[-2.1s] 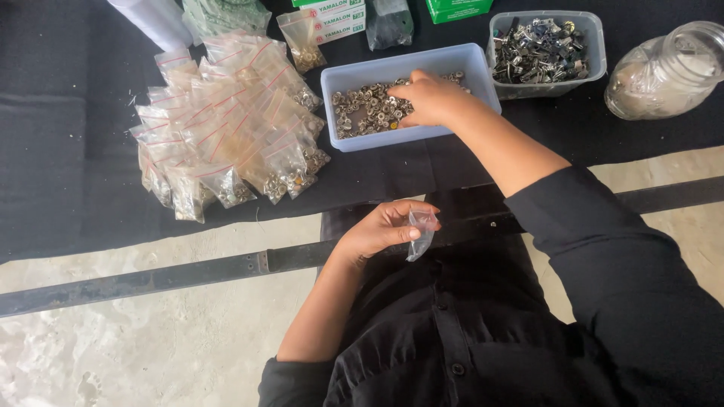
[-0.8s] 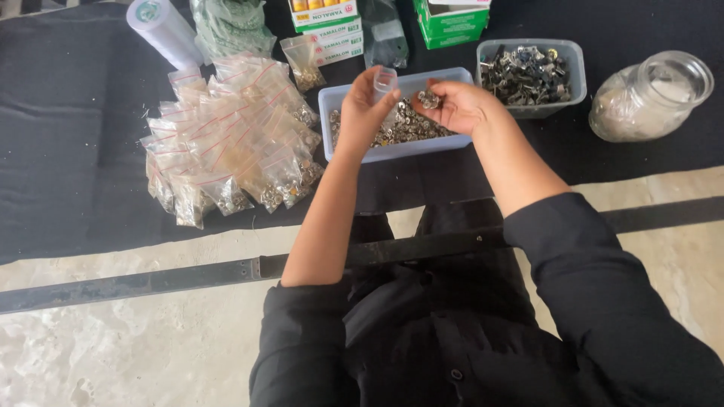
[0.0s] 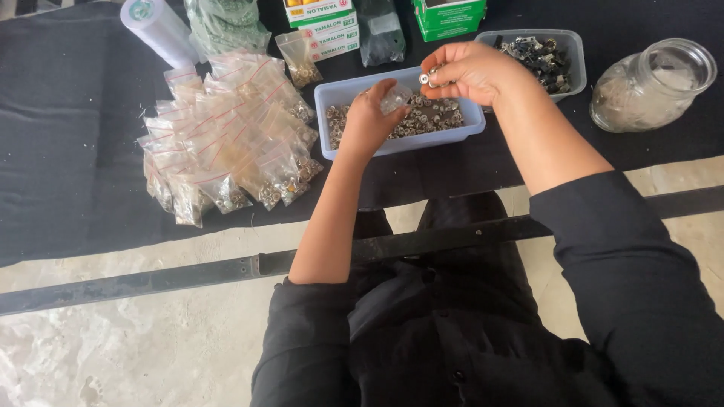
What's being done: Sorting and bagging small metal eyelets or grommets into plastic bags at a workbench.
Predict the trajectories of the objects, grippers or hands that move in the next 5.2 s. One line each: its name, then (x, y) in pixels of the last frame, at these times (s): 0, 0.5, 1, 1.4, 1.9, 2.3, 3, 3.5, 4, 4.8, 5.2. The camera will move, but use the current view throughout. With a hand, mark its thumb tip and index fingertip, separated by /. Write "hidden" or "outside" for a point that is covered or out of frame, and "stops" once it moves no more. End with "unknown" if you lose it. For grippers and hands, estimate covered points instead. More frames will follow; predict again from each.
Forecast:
handful of metal eyelets: (429, 77) (420, 70) (422, 74) (421, 75) (422, 77) (423, 80) (422, 80) (422, 79) (418, 82) stops
right hand: (428, 79)/(424, 70) (414, 77)/(408, 67) (413, 78)/(406, 67) (414, 77)/(408, 69) (415, 77)/(408, 69) (412, 78)/(404, 68) (409, 79)/(402, 71) (411, 76)/(404, 70) (413, 80)/(403, 71) stops

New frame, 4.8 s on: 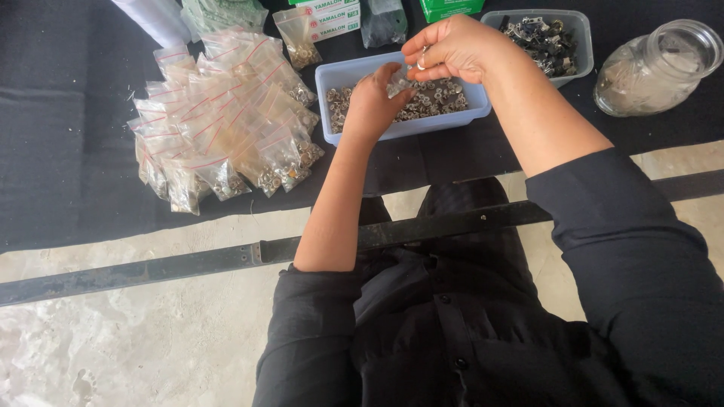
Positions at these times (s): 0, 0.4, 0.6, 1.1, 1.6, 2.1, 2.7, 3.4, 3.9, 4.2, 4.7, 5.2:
small clear zip bag: (397, 84) (398, 84) (399, 82) (399, 85) (401, 84) (401, 82) (401, 82) (401, 82) (401, 81) (393, 74) (404, 90) (424, 113)
left hand: (412, 91)/(398, 66) (412, 92)/(399, 66) (412, 92)/(398, 67) (412, 91)/(398, 67) (412, 91)/(399, 67) (412, 91)/(399, 67) (412, 90)/(399, 67) (412, 90)/(399, 69) (412, 89)/(400, 68) (403, 78)/(393, 61) (382, 64)/(403, 46) (435, 149)/(438, 130)
right hand: (416, 64)/(405, 52) (415, 64)/(407, 54) (418, 67)/(406, 55) (416, 63)/(407, 54) (418, 65)/(407, 54) (420, 61)/(410, 52) (421, 67)/(401, 57) (396, 34)/(389, 35) (405, 14)/(383, 22) (434, 13)/(407, 21) (425, 68)/(414, 55) (435, 97)/(442, 94)

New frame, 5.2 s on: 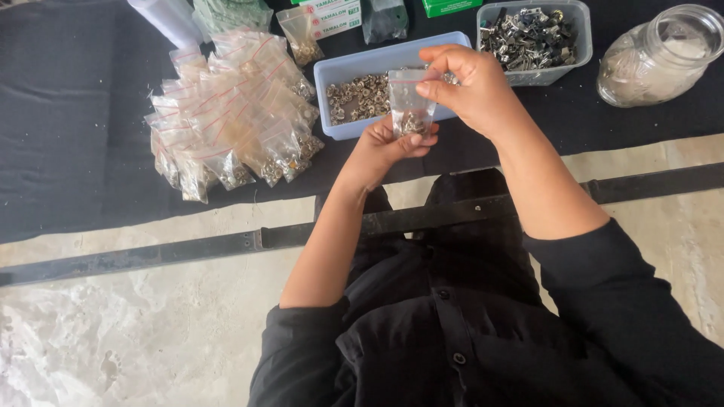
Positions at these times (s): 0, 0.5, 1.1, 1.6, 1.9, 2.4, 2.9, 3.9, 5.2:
small clear zip bag: (412, 104) (414, 163) (328, 118) (299, 26) (303, 25) (304, 27) (306, 27) (308, 40) (308, 40)
small zip bag filled with eyelets: (300, 37) (300, 37) (300, 37) (300, 37) (300, 37) (322, 39) (323, 46) stops
left hand: (422, 139)/(426, 121) (428, 181)/(429, 176) (333, 118)/(339, 118) (302, 41)/(297, 33) (295, 39)/(295, 26) (296, 46)/(295, 32) (312, 58)/(308, 57) (293, 59)/(293, 52) (390, 198)/(362, 158)
right hand: (420, 88)/(426, 86) (422, 154)/(426, 148) (464, 169)/(464, 153) (469, 165)/(468, 153) (470, 165)/(468, 154) (473, 166)/(469, 155) (475, 163)/(472, 156) (472, 166)/(466, 161) (676, 36)/(659, 52)

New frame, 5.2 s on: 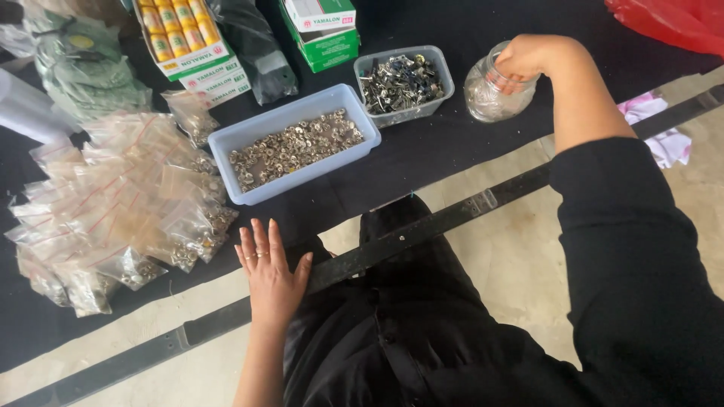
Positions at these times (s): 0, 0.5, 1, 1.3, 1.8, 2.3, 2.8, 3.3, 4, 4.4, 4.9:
small clear zip bag: hidden hidden hidden hidden (490, 88) (440, 108) (356, 227) (345, 257) (350, 292) (344, 292) (314, 280)
left hand: (309, 255)/(270, 224) (305, 252)/(271, 222) (303, 252)/(273, 223) (302, 253)/(272, 224) (301, 254)/(272, 225) (344, 251)/(320, 215) (344, 246)/(348, 227) (355, 259)/(342, 258) (367, 304)/(365, 272) (359, 305)/(366, 280) (306, 286)/(327, 258)
right hand: (502, 68)/(495, 81) (488, 81)/(493, 73) (496, 80)/(511, 81) (487, 85)/(492, 85) (489, 66)/(501, 71) (471, 102)/(474, 77) (378, 222)/(373, 209) (362, 267)/(349, 255) (359, 302)/(363, 298) (357, 301)/(353, 300) (270, 162)/(261, 162)

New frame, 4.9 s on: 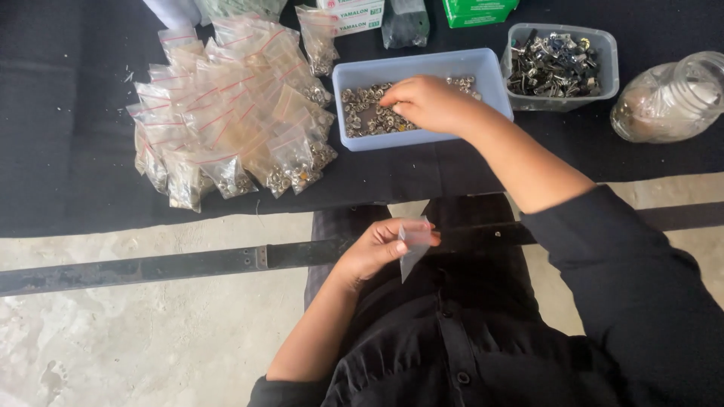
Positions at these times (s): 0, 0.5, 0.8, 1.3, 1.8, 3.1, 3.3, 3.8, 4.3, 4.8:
small clear zip bag: (414, 244) (415, 246) (415, 246) (414, 243) (413, 244) (413, 83) stops
handful of metal eyelets: hidden hidden (413, 100) (424, 116) (430, 116) (451, 80) (459, 66) (442, 53) (441, 62) (433, 68)
left hand: (408, 248)/(430, 227) (409, 250)/(433, 230) (407, 249)/(432, 229) (404, 245)/(427, 227) (404, 246)/(428, 226) (422, 97)/(412, 65) (422, 97)/(415, 69) stops
right hand: (395, 110)/(383, 107) (381, 102)/(375, 108) (414, 108)/(403, 104) (425, 126)/(425, 127) (439, 124)/(428, 124) (452, 84)/(445, 69) (455, 68)/(450, 59) (439, 60)/(432, 48) (444, 68)/(431, 60) (437, 72)/(427, 61)

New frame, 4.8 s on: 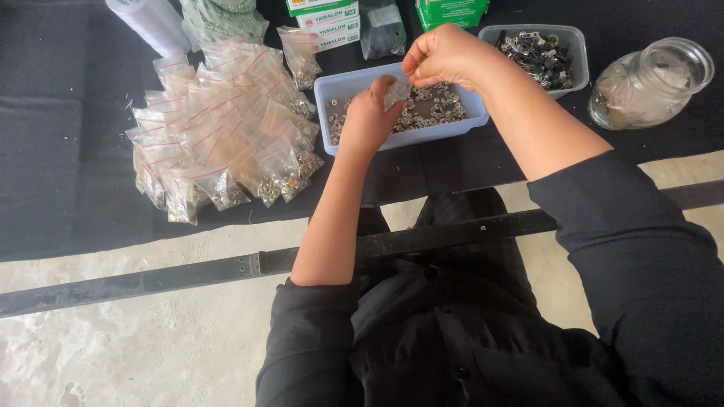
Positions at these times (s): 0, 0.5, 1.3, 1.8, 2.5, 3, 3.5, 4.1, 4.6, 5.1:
small clear zip bag: (397, 93) (397, 93) (397, 91) (397, 92) (376, 75) (359, 79) (366, 86) (366, 89) (375, 93) (378, 95)
handful of metal eyelets: hidden hidden hidden hidden hidden hidden hidden (430, 108) (418, 86) (398, 74)
left hand: (402, 103)/(392, 82) (404, 103)/(393, 82) (403, 103)/(393, 82) (403, 103)/(393, 83) (386, 84)/(374, 71) (370, 85)/(354, 70) (376, 94)/(361, 76) (376, 95)/(361, 78) (382, 103)/(371, 84) (387, 106)/(375, 83)
right hand: (415, 80)/(405, 71) (415, 79)/(403, 71) (415, 82)/(400, 73) (413, 78)/(394, 70) (422, 104)/(409, 90) (397, 131)/(387, 130) (423, 129)/(417, 120) (430, 109)/(423, 104) (418, 80)/(420, 73) (402, 77)/(391, 70)

